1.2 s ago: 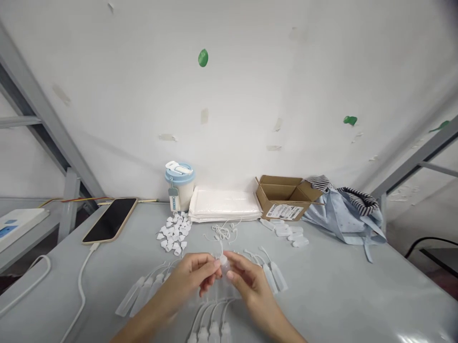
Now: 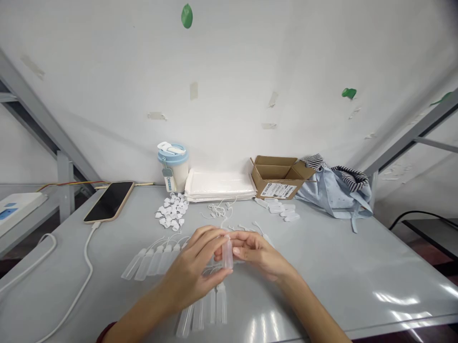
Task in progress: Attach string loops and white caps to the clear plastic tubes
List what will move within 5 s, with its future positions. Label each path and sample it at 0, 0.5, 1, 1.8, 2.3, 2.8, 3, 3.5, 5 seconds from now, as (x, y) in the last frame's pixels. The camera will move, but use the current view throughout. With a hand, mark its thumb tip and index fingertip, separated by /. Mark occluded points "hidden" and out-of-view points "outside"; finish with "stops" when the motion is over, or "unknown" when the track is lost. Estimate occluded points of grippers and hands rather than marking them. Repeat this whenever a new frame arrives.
clear plastic tube: (228, 253) (237, 312) (232, 304) stops
clear plastic tube: (292, 217) hidden hidden hidden hidden (288, 217) (289, 218) (296, 218) (224, 240)
white string loop: (228, 229) (240, 275) (236, 273) (229, 271) stops
white string loop: hidden hidden hidden hidden hidden (215, 213) (213, 215) (211, 219) (217, 231)
left hand: (226, 263)/(231, 241) (236, 330)/(247, 300) (230, 319)/(238, 292) (220, 285)/(223, 260) (208, 213)/(211, 214) (212, 216)/(216, 218) (213, 216)/(214, 222) (210, 215)/(213, 218) (224, 236)/(223, 240)
right hand: (234, 251)/(220, 241) (263, 217)/(262, 213) (272, 212)/(270, 210) (281, 210)/(276, 208) (286, 215)/(275, 207) (292, 217)/(284, 210) (285, 217)/(286, 212) (297, 223)/(290, 210) (225, 246)/(221, 233)

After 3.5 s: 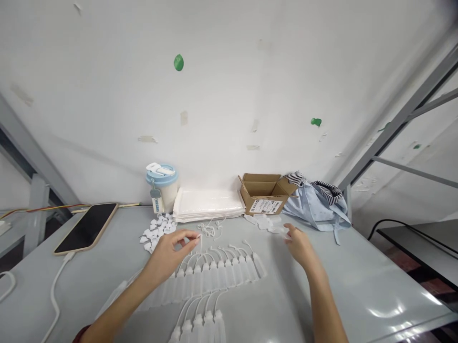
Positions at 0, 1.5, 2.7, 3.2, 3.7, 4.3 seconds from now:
clear plastic tube: (284, 233) (212, 262) (234, 332) (232, 331) (230, 332) (229, 326)
white string loop: (200, 240) (206, 252) (237, 298) (232, 292) (229, 293) (225, 294)
left hand: (199, 237)/(202, 240) (213, 258)/(213, 263) outside/(236, 328) outside/(232, 322) outside/(231, 305) (198, 229)/(204, 229)
right hand: (286, 238)/(278, 225) (214, 269)/(210, 255) (255, 233)/(252, 233) (255, 234)/(251, 235) (262, 231)/(256, 231) (276, 234)/(267, 227)

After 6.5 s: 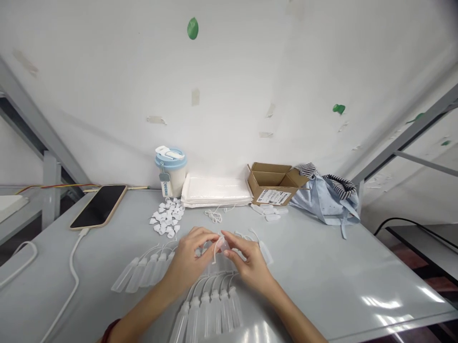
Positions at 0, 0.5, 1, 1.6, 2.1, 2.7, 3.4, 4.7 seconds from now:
clear plastic tube: (222, 245) (223, 249) (223, 249) (228, 251) (243, 276) (250, 315) (243, 313) (243, 303)
white string loop: (215, 250) (216, 242) (215, 238) (232, 227) (242, 244) hidden hidden (240, 274)
left hand: (220, 241)/(223, 245) (219, 243)/(222, 248) (220, 244)/(220, 249) (228, 261)/(234, 245) (244, 290)/(247, 271) (250, 329)/(249, 306) (242, 323)/(244, 301) (207, 220)/(212, 222)
right hand: (226, 250)/(218, 232) (225, 254)/(221, 229) (217, 260)/(217, 241) (229, 245)/(222, 242) (259, 223)/(251, 235) (267, 216)/(262, 226) (264, 217)/(261, 227) (274, 225)/(267, 219)

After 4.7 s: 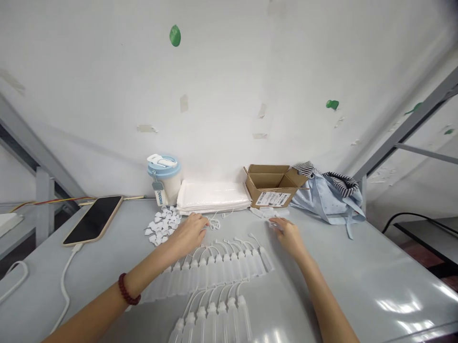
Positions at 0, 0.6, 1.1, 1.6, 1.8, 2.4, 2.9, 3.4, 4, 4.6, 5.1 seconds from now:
clear plastic tube: (273, 224) (263, 227) (248, 235) (229, 258) (228, 258) (230, 255) (234, 256) (233, 255) (235, 252) (247, 245) (248, 248)
white string loop: (210, 222) (221, 218) (219, 224) (223, 236) (223, 237) (224, 246) (224, 246) (223, 247) (224, 234) (239, 218) (237, 221)
left hand: (204, 228)/(209, 230) (221, 223)/(223, 227) (218, 231)/(224, 231) (216, 256)/(224, 252) (217, 256)/(225, 256) (228, 255)/(230, 252) (230, 254)/(234, 252) (228, 254)/(230, 246) (221, 254)/(236, 240) (236, 265)/(248, 243) (239, 261)/(249, 237)
right hand: (275, 229)/(267, 222) (266, 222)/(262, 216) (252, 230)/(257, 239) (230, 253)/(238, 258) (230, 255)/(236, 257) (235, 256)/(234, 246) (236, 259)/(233, 250) (236, 264)/(232, 252) (239, 256)/(229, 239) (250, 243)/(241, 232) (249, 244)/(241, 236)

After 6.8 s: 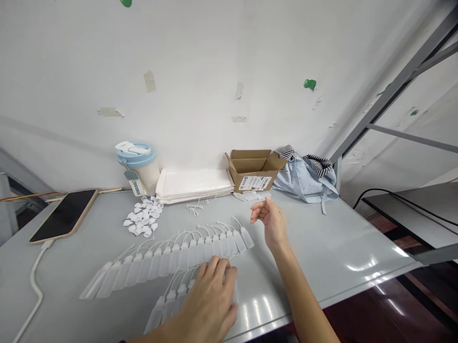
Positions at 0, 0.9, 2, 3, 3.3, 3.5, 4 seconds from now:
clear plastic tube: hidden (240, 198) (238, 198) (201, 232) (199, 232) (202, 233) (197, 239)
white string loop: hidden hidden (210, 197) (193, 228) (192, 228) (195, 229) (193, 220)
left hand: (229, 302)/(239, 282) (197, 230)/(199, 229) (203, 203)/(209, 210) (190, 229)/(197, 230) (188, 233)/(195, 229) (190, 237)/(200, 228) (190, 247)/(202, 237)
right hand: (266, 196)/(253, 211) (253, 202)/(249, 203) (249, 205)/(236, 198) (207, 237)/(193, 227) (207, 238)/(191, 227) (205, 238)/(197, 225) (198, 242)/(193, 221)

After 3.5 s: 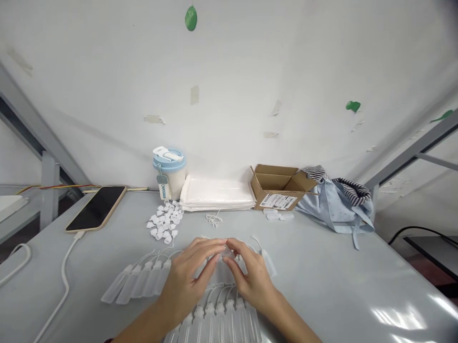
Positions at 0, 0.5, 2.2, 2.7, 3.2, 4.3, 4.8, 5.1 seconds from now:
clear plastic tube: (228, 253) (224, 260) (278, 342) (266, 331) (262, 318) stops
clear plastic tube: hidden hidden hidden hidden hidden (277, 220) (276, 224) (251, 229)
white string loop: (221, 248) (220, 238) (273, 296) (265, 290) (258, 284) stops
white string loop: hidden hidden hidden hidden hidden (206, 220) (194, 216) (195, 221)
left hand: (216, 256)/(228, 249) (216, 268)/(232, 260) outside/(283, 336) (267, 334)/(266, 314) (225, 248)/(224, 240) (207, 221)/(207, 221) (196, 222)/(195, 221) (199, 227)/(197, 229)
right hand: (229, 258)/(224, 243) (223, 263)/(220, 238) (299, 213)/(290, 223) (285, 216)/(278, 226) (284, 218)/(279, 215) (273, 220)/(270, 213) (269, 224)/(276, 223) (250, 235)/(260, 240)

